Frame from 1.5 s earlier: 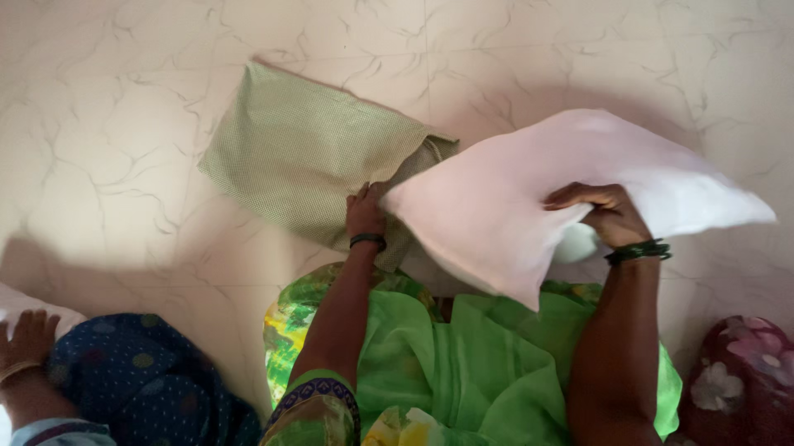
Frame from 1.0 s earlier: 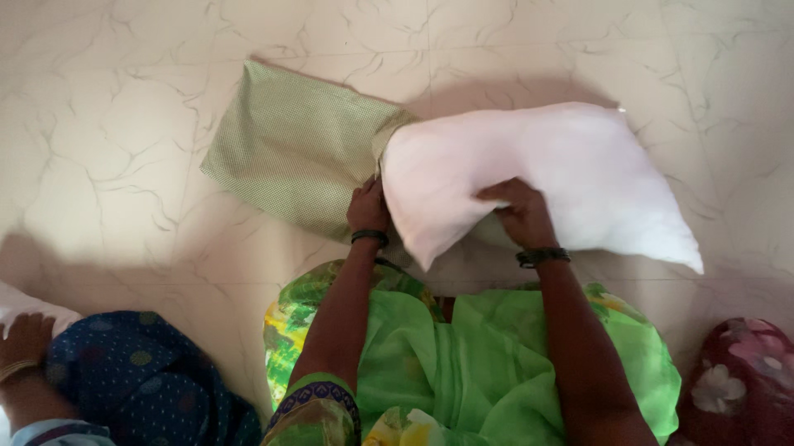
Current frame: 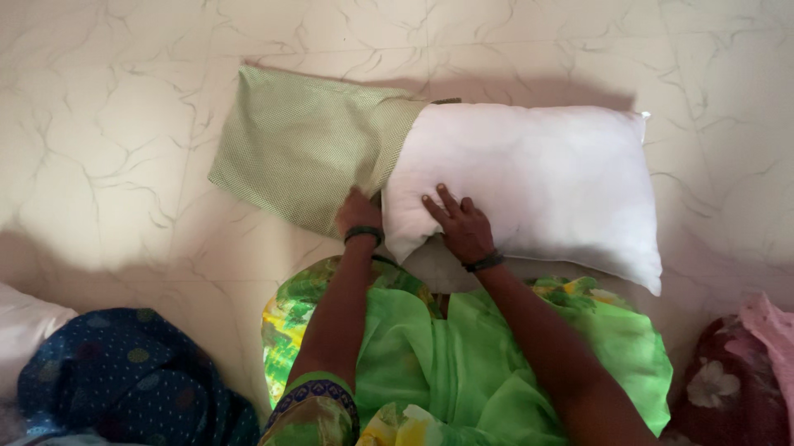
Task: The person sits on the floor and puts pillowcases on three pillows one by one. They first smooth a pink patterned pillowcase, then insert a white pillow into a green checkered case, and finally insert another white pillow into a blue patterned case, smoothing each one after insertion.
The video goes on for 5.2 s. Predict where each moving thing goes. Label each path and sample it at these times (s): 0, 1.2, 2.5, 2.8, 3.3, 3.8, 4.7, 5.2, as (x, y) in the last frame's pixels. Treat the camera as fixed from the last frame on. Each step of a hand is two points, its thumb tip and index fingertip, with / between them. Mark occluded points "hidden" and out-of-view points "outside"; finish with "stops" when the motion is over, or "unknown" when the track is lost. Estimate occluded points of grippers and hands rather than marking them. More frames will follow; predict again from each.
white pillow: (524, 183) (520, 179) (534, 158) (521, 167) (533, 182) (518, 201) (551, 220) (590, 214)
green checkered pillowcase: (310, 149) (314, 161) (336, 162) (335, 155) (356, 205) (322, 206) (342, 202) (375, 197)
left hand: (374, 194)/(359, 195) (400, 202)/(383, 201) (415, 221)/(398, 222) (410, 208)/(390, 204) (475, 287)/(469, 286) (434, 206)/(418, 174) (441, 174)/(428, 144) (521, 222)/(516, 218)
right hand: (451, 220)/(426, 196) (420, 221)/(411, 201) (502, 197)/(495, 167) (491, 197)/(488, 179) (487, 210)/(482, 185) (463, 257)/(465, 248) (454, 218)/(480, 186) (479, 195)/(496, 190)

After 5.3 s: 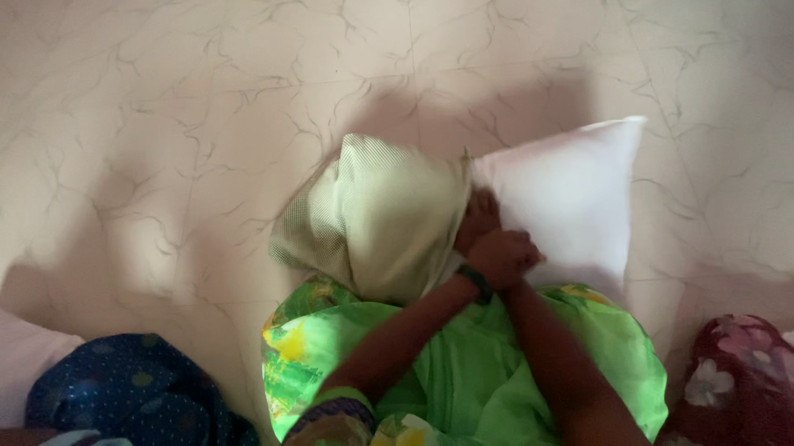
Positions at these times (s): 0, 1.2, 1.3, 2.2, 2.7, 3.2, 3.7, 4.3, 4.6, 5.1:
white pillow: (558, 204) (520, 202) (523, 202) (530, 206) (527, 201) (524, 206) (507, 221) (541, 234) (537, 241) (550, 237)
green checkered pillowcase: (378, 217) (372, 169) (372, 167) (372, 204) (358, 189) (353, 189) (349, 190) (352, 199) (351, 200) (370, 197)
left hand: (534, 259)/(531, 255) (417, 246)/(396, 238) (419, 239)/(400, 234) (474, 300)/(465, 301) (456, 263)/(441, 259) (444, 253)/(430, 219) (442, 268)/(423, 235) (447, 185)/(431, 164) (447, 185)/(432, 179) (496, 227)/(485, 228)
right hand: (462, 206)/(476, 192) (461, 235)/(449, 206) (462, 227)/(459, 212) (453, 255)/(444, 230) (486, 208)/(488, 186) (451, 188)/(472, 157) (457, 169)/(487, 165) (454, 257)/(460, 217) (458, 266)/(450, 233) (452, 251)/(461, 222)

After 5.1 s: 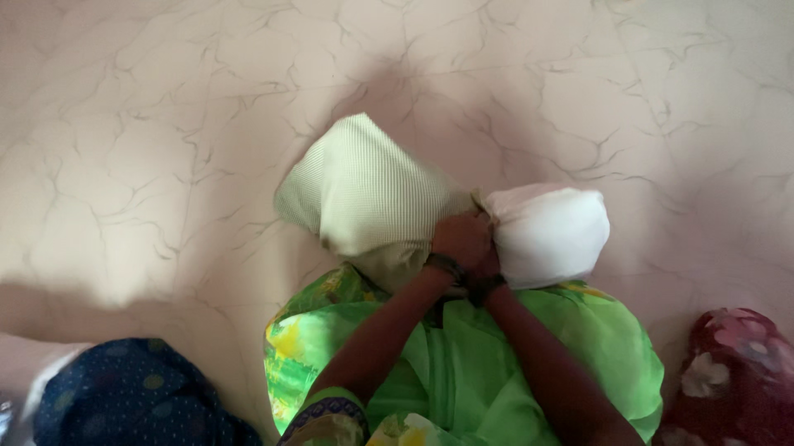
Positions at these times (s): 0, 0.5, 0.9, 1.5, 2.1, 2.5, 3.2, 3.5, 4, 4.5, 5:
white pillow: (546, 233) (525, 202) (519, 203) (480, 202) (510, 221) (492, 230) (434, 247) (431, 258) (429, 279) (461, 235) (467, 228)
green checkered pillowcase: (370, 198) (372, 184) (375, 187) (358, 136) (380, 195) (366, 194) (301, 167) (298, 172) (349, 184) (378, 131) (417, 132)
left hand: (493, 224)/(483, 226) (459, 263)/(453, 239) (437, 271)/(419, 272) (397, 204)/(391, 203) (478, 292)/(466, 297) (457, 283)/(448, 287) (383, 179)/(370, 170) (379, 195)/(362, 179) (453, 278)/(455, 263) (406, 226)/(398, 206) (396, 222)/(378, 213)
right hand: (451, 250)/(459, 221) (456, 246)/(464, 195) (482, 251)/(476, 211) (457, 182)/(447, 147) (430, 239)/(428, 233) (535, 184)/(547, 177) (488, 231)/(476, 216) (475, 238)/(460, 206) (418, 275)/(413, 255) (504, 208)/(497, 203) (565, 207)/(558, 198)

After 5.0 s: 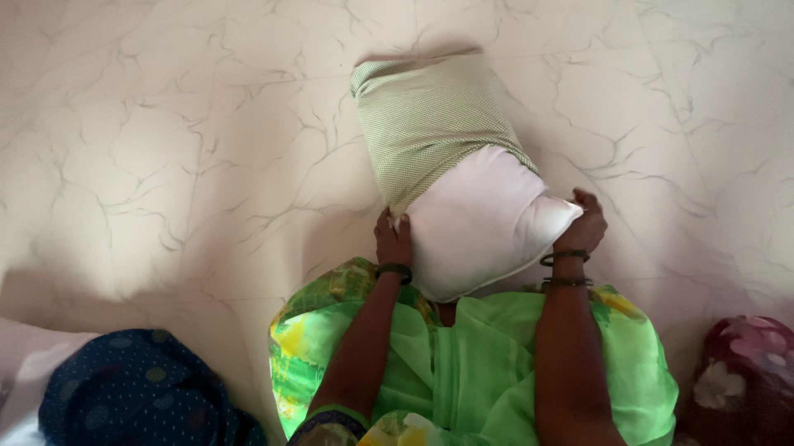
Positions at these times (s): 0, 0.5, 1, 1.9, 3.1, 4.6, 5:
white pillow: (478, 223) (499, 226) (514, 223) (508, 221) (389, 272) (531, 229) (512, 233)
green checkered pillowcase: (428, 121) (436, 123) (447, 125) (412, 145) (415, 164) (451, 131) (450, 129)
left hand: (405, 215)/(386, 206) (402, 215)/(402, 208) (427, 217)/(416, 207) (404, 260)/(400, 261) (480, 233)/(488, 211) (428, 228)/(422, 214) (439, 227)/(431, 232)
right hand: (581, 203)/(574, 194) (445, 270)/(442, 216) (473, 242)/(481, 198) (432, 265)/(432, 234) (466, 235)/(476, 222) (483, 229)/(481, 207) (446, 243)/(450, 211)

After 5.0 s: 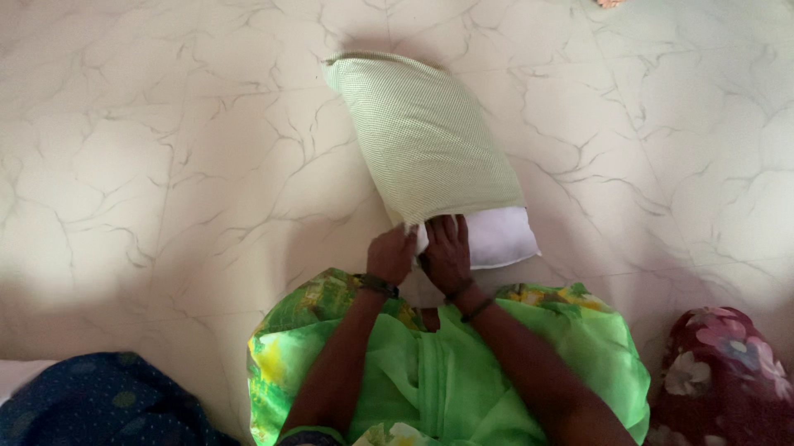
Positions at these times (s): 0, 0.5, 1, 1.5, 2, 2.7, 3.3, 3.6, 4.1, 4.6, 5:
white pillow: (486, 237) (445, 244) (396, 247) (373, 251) (367, 234) (409, 244) (506, 269) (514, 225) (410, 230) (369, 249) (357, 246)
green checkered pillowcase: (424, 139) (396, 145) (391, 154) (413, 155) (428, 140) (445, 143) (441, 171) (404, 180) (382, 142) (365, 153) (366, 151)
left hand: (417, 233)/(409, 239) (353, 229)/(346, 225) (450, 290)/(459, 250) (411, 245)/(415, 220) (455, 227)/(438, 189) (378, 225)/(364, 231) (453, 295)/(441, 297) (461, 337)/(442, 344) (342, 223)/(339, 226) (427, 260)/(435, 239) (410, 256)/(426, 233)
right hand: (424, 249)/(427, 217) (381, 259)/(374, 237) (459, 212)/(465, 195) (441, 219)/(431, 214) (462, 225)/(455, 212) (422, 261)/(420, 233) (435, 274)/(434, 249) (399, 237)/(401, 208) (448, 236)/(446, 202) (442, 242)/(443, 229) (447, 267)/(454, 240)

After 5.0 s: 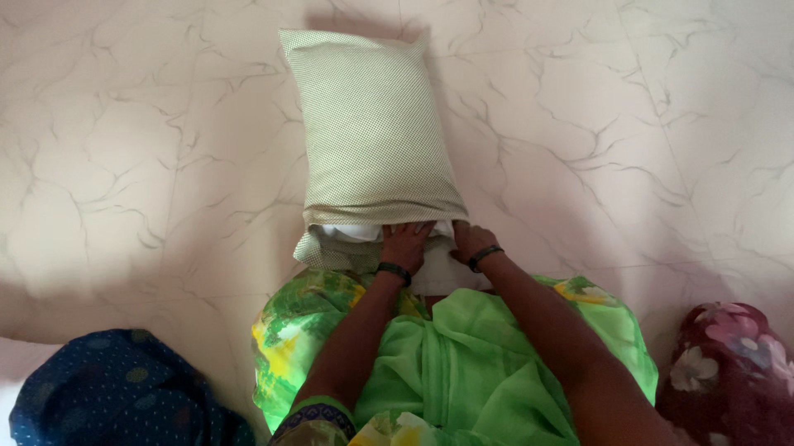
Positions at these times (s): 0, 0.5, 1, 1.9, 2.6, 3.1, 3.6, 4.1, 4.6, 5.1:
white pillow: (362, 232) (361, 226) (342, 235) (421, 230) (421, 223) (409, 227) (409, 227) (409, 227) (456, 222) hidden
green checkered pillowcase: (372, 134) (372, 131) (371, 139) (395, 141) (402, 136) (398, 135) (397, 133) (397, 133) (410, 138) (438, 144)
left hand: (416, 242)/(433, 219) (432, 228)/(428, 202) (416, 236)/(418, 224) (379, 257)/(374, 240) (396, 241)/(384, 224) (419, 265)/(415, 252) (385, 228)/(379, 228) (382, 220)/(365, 204) (429, 239)/(421, 236) (393, 193)/(387, 189)
right hand: (453, 254)/(461, 227) (441, 229)/(452, 223) (435, 241)/(431, 232) (505, 179)/(511, 186) (449, 241)/(451, 223) (439, 270)/(421, 232) (431, 242)/(442, 249) (431, 273)/(409, 236) (426, 253)/(420, 244) (537, 232)/(543, 223)

